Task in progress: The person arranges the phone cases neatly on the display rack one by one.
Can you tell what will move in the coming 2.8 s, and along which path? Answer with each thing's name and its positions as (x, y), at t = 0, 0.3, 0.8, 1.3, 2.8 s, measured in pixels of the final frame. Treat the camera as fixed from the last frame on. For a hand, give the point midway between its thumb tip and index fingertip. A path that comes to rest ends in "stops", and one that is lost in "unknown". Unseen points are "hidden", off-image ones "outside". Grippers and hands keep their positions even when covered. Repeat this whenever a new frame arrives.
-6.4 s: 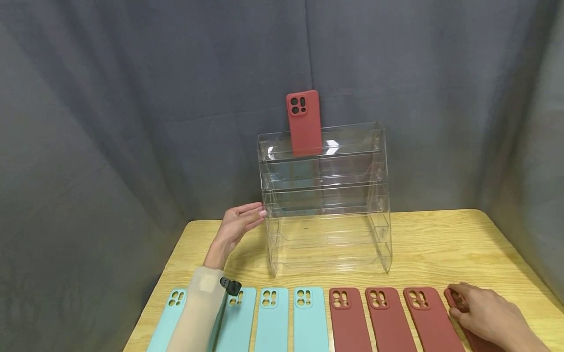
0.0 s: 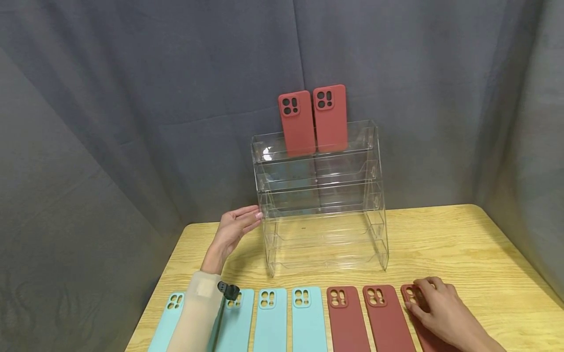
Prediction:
red phone case: (429, 321) (430, 321) (430, 320) (430, 320) (358, 214)
right hand: (404, 286) (403, 288) (398, 287) (400, 288) (341, 185)

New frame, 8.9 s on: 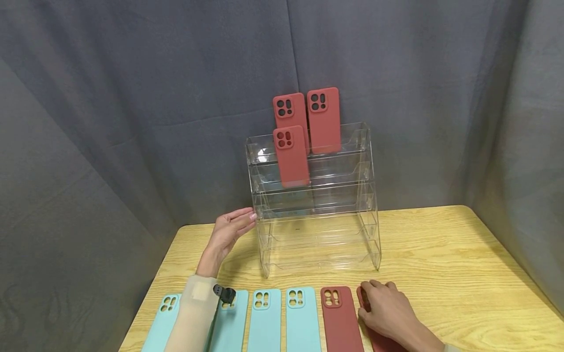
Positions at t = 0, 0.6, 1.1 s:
red phone case: (382, 322) (381, 297) (360, 230)
right hand: (358, 291) (358, 261) (345, 202)

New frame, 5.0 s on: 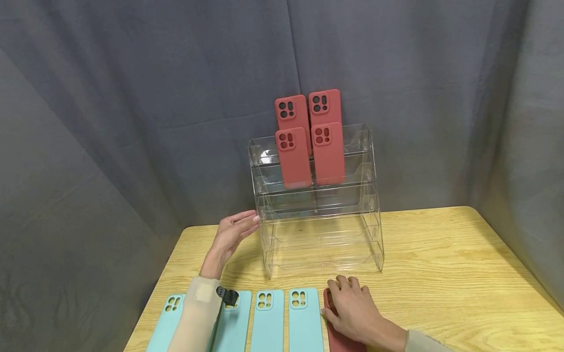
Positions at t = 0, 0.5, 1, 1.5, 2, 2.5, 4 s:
red phone case: (344, 324) (345, 324) (345, 323) (347, 321) (337, 299) (323, 237) (300, 189)
right hand: (323, 291) (323, 295) (325, 295) (328, 294) (316, 265) (308, 211) (288, 172)

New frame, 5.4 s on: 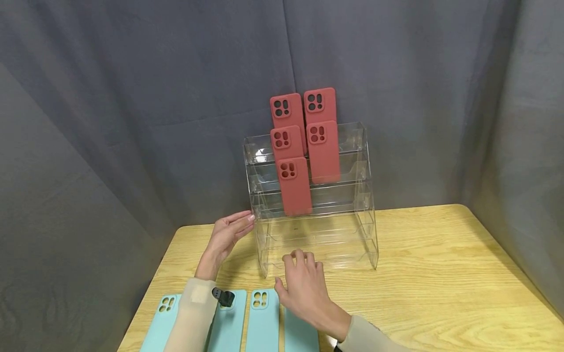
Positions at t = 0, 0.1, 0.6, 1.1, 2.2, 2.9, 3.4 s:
light blue phone case: (301, 327) (301, 327) (301, 327) (300, 324) (309, 313) (315, 248) (325, 192)
right hand: (283, 264) (284, 270) (285, 297) (285, 303) (292, 288) (301, 221) (313, 172)

